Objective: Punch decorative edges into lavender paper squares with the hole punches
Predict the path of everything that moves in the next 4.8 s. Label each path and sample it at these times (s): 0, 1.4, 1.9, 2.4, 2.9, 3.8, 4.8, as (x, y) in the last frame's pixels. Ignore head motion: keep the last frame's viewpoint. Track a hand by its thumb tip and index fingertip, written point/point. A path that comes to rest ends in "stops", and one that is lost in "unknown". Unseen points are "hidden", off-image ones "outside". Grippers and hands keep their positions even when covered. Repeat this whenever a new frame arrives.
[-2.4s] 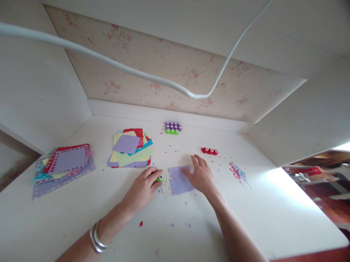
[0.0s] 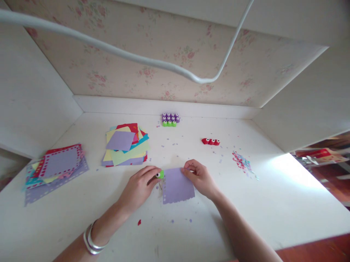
lavender paper square: (178, 186) (176, 186) (176, 188) (176, 185) (174, 184) (172, 186) (171, 188)
right hand: (183, 169)/(185, 170) (181, 170)/(182, 171) (181, 172)/(179, 171) (181, 170)/(178, 170) (181, 170)/(177, 170) (178, 174)/(174, 171) (172, 185)/(167, 173)

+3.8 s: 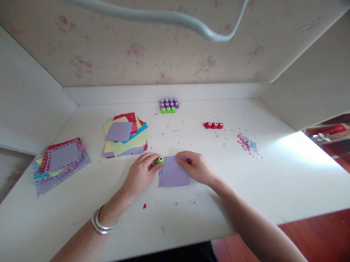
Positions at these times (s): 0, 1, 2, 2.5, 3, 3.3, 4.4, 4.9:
lavender paper square: (174, 172) (173, 174) (173, 174) (174, 174) (174, 174) (174, 174) (174, 181) (173, 181)
right hand: (179, 160)/(175, 157) (173, 171)/(168, 160) (173, 172)/(168, 160) (173, 172)/(169, 156) (173, 173)/(170, 156) (175, 171)/(171, 157) (175, 164)/(170, 166) (175, 163)/(171, 166)

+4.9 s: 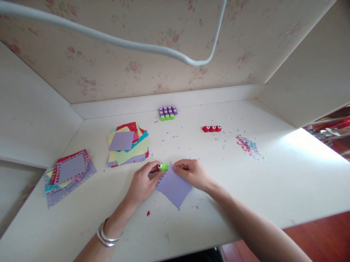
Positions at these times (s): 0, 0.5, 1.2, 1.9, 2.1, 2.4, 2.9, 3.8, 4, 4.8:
lavender paper square: (175, 186) (177, 186) (177, 188) (177, 188) (177, 188) (177, 188) (177, 188) (184, 193) (184, 187) (180, 173)
green hole punch: (163, 167) (160, 163) (166, 174) (225, 144) (212, 135) (215, 117) (219, 123) stops
green hole punch: (162, 118) (162, 118) (162, 118) (162, 118) (162, 118) (162, 118) (162, 118) (163, 118) (160, 124) (160, 164)
left hand: (162, 172)/(162, 164) (160, 168)/(158, 160) (164, 179)/(164, 166) (171, 187)/(176, 183) (171, 187)/(176, 184) (169, 187)/(175, 185) (169, 187)/(175, 186) (162, 122)/(165, 115) (157, 126)/(162, 123) (157, 168)/(160, 160)
right hand: (175, 168)/(172, 172) (178, 168)/(174, 171) (169, 180)/(162, 169) (229, 144)/(227, 141) (216, 133)/(214, 132) (215, 114)/(217, 116) (219, 122)/(223, 121) (188, 175)/(187, 163) (189, 167)/(188, 159) (177, 159)/(177, 156)

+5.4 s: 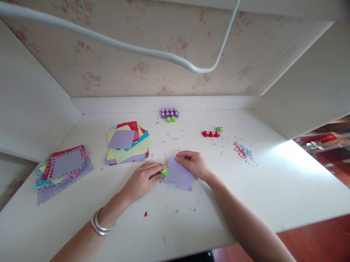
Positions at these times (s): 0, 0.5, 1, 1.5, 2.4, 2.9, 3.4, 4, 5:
green hole punch: (165, 172) (165, 175) (165, 176) (165, 176) (164, 177) (167, 177) (166, 179) (163, 174) (188, 151)
left hand: (162, 176)/(167, 168) (163, 178)/(168, 170) (162, 179)/(167, 172) (162, 179)/(167, 172) (161, 181)/(167, 173) (167, 175)/(168, 177) (164, 175)/(164, 175) (164, 178)/(167, 173) (186, 154)/(187, 143)
right hand: (177, 158)/(176, 158) (178, 165)/(174, 159) (177, 170)/(172, 166) (177, 170)/(172, 166) (177, 170)/(172, 165) (177, 170)/(173, 166) (177, 170)/(173, 166) (177, 170)/(173, 166) (192, 153)/(189, 148)

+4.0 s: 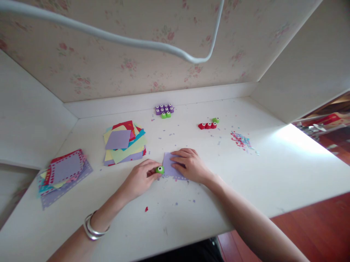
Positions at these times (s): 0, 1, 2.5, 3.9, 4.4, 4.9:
green hole punch: (160, 170) (183, 145) (209, 120) stops
green hole punch: (168, 114) (168, 114) (168, 117) (158, 167) stops
left hand: (161, 174)/(164, 168) (181, 148)/(182, 136) (143, 167)/(148, 165) (155, 172)/(157, 164) stops
right hand: (174, 165)/(170, 161) (187, 146)/(184, 141) (168, 118)/(166, 117) (178, 157)/(179, 157) stops

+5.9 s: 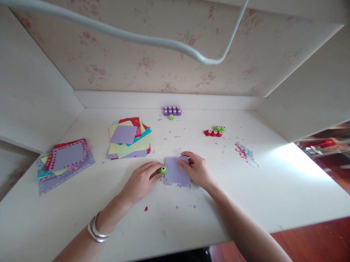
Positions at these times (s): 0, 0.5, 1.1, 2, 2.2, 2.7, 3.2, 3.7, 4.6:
green hole punch: (162, 170) (165, 172) (166, 175) (167, 176) (167, 176) (166, 177) (164, 177) (159, 159) (190, 144)
left hand: (163, 174)/(165, 167) (162, 176)/(167, 169) (163, 180)/(168, 173) (168, 174)/(169, 174) (169, 175)/(166, 176) (166, 177)/(166, 176) (165, 177)/(167, 170) (159, 163)/(159, 158) (184, 140)/(188, 135)
right hand: (181, 161)/(180, 156) (178, 170)/(171, 166) (178, 169)/(172, 165) (178, 169)/(172, 165) (178, 169)/(172, 165) (178, 169)/(172, 166) (178, 170)/(172, 166) (179, 169)/(173, 166) (195, 144)/(189, 142)

